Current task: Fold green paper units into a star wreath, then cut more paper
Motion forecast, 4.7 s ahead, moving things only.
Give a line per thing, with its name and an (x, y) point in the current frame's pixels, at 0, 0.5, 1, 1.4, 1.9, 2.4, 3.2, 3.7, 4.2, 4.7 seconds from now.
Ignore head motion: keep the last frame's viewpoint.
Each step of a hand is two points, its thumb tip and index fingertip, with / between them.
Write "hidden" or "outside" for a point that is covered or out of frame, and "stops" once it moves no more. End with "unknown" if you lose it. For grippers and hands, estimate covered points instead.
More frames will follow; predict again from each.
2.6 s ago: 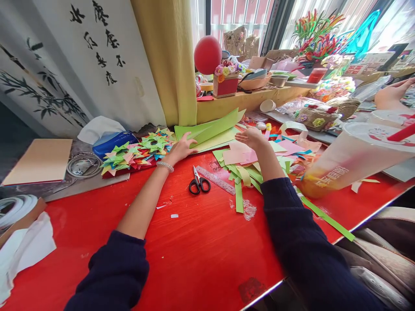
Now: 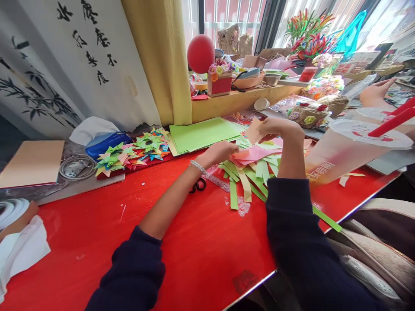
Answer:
small pink paper square: (245, 155) (246, 154) (251, 144) (249, 159) (243, 113) (231, 110) (139, 172) (152, 168) (144, 175) (81, 222)
small peach paper square: (255, 131) (255, 116) (263, 115) (271, 113) (261, 120) (219, 126) (122, 187) (147, 181) hidden hidden
left hand: (233, 152)/(238, 154) (245, 136)/(241, 128) (243, 145)/(246, 150) (244, 167)/(249, 155) (227, 120)/(234, 114) (214, 113)/(222, 104) (130, 172)/(129, 172) (143, 177)/(141, 159) (132, 176)/(138, 162) (128, 163)/(126, 157)
right hand: (252, 133)/(252, 133) (261, 117)/(259, 120) unknown

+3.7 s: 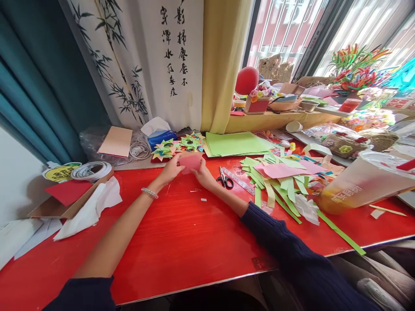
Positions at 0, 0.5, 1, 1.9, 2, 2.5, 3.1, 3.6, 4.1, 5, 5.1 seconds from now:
bright green paper sheet: (236, 143) (236, 143) (236, 143) (237, 128) (240, 126) (238, 132) (241, 132) (247, 123) (241, 131) (203, 219) (200, 224)
small pink paper square: (191, 162) (184, 166) (140, 187) stops
pink patterned ruler: (239, 181) (239, 181) (239, 181) (239, 181) (239, 181) (239, 181) (239, 181) (239, 181) (239, 181) (226, 172) (227, 172)
left hand: (187, 165)/(187, 152) (182, 162)/(186, 154) (184, 152)/(183, 148) (226, 150)/(227, 149) (225, 157)/(229, 153) (225, 155)/(225, 155) (226, 145)/(224, 145) (207, 122)/(209, 132) (182, 106)/(196, 125) unknown
right hand: (191, 168)/(194, 156) (193, 166)/(193, 158) (229, 137)/(228, 135) (235, 137)/(235, 137) (241, 132)/(238, 134) (236, 144)/(238, 147) (234, 151)/(235, 152) (248, 123)/(235, 124) (261, 125)/(253, 145) (226, 182)/(222, 185) (231, 182)/(226, 186)

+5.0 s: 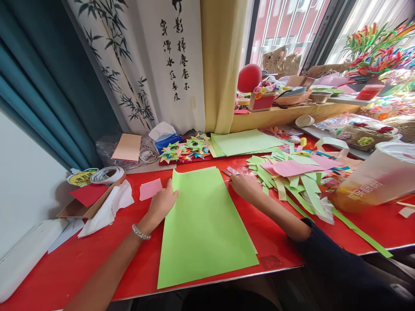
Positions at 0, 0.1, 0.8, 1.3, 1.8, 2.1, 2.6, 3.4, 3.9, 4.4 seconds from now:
bright green paper sheet: (207, 217) (206, 223) (203, 218) (208, 219) (211, 215) (216, 219) (216, 219) (219, 211) (220, 205) (213, 200)
right hand: (232, 181)/(229, 185) (237, 181)/(233, 186) (222, 178)/(224, 173) (222, 179)/(226, 180) (228, 177)/(228, 178) (225, 179)/(226, 176) (226, 180)/(227, 177) unknown

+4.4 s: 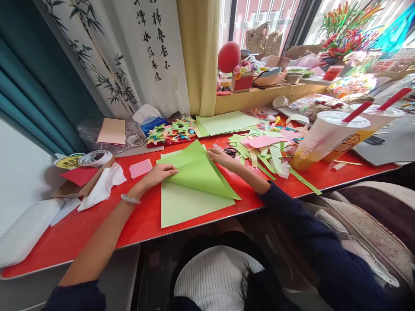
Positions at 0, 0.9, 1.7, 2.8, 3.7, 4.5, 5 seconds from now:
bright green paper sheet: (198, 171) (199, 169) (199, 170) (201, 169) (193, 170) (200, 182) (196, 193)
left hand: (180, 171)/(177, 176) (184, 165)/(189, 165) (185, 166)/(191, 166) (197, 180)/(203, 176) (205, 202)/(206, 190) (183, 182)/(174, 171) (184, 175)/(176, 163)
right hand: (208, 148)/(204, 148) (216, 199)/(208, 188) (216, 201)/(208, 190) (210, 208)/(210, 188) (231, 215)/(228, 197) (231, 195)/(229, 204) (218, 149)/(220, 145)

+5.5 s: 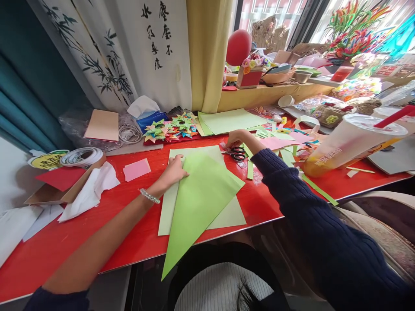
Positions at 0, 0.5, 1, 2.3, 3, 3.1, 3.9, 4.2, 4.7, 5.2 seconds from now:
bright green paper sheet: (200, 197) (192, 201) (188, 208) (198, 195) (195, 198) (196, 197) (191, 200) stops
pink patterned ruler: (225, 147) (222, 120) (204, 177) (222, 190) (216, 199) (216, 198) (216, 206) stops
left hand: (190, 173)/(185, 157) (191, 170)/(189, 168) (188, 169)/(185, 165) (200, 218)/(199, 198) (186, 248)/(192, 217) (185, 248)/(192, 218) (184, 230)/(190, 218) (203, 230)/(212, 220) (205, 231)/(215, 223) (195, 232)/(206, 223)
right hand: (222, 145)/(225, 147) (222, 113)/(218, 113) (217, 176)/(202, 179) (218, 187)/(209, 179) (233, 235)/(220, 216) (232, 236)/(220, 218) (223, 236)/(216, 219) stops

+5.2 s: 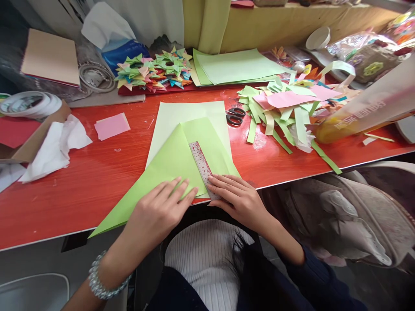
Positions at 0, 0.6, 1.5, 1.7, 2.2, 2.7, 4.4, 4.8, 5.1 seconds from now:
bright green paper sheet: (174, 166) (172, 177) hidden hidden (174, 158) (173, 172) (172, 176) (172, 177) (173, 165)
left hand: (179, 198)/(193, 189) (106, 199)/(127, 194) unknown
right hand: (211, 200)/(206, 187) (211, 200)/(206, 188) (210, 199)/(208, 186) (210, 199)/(207, 189) (210, 200)/(208, 189) (210, 201)/(211, 182) (202, 169)/(190, 153) (200, 169)/(191, 151) (203, 162)/(192, 146)

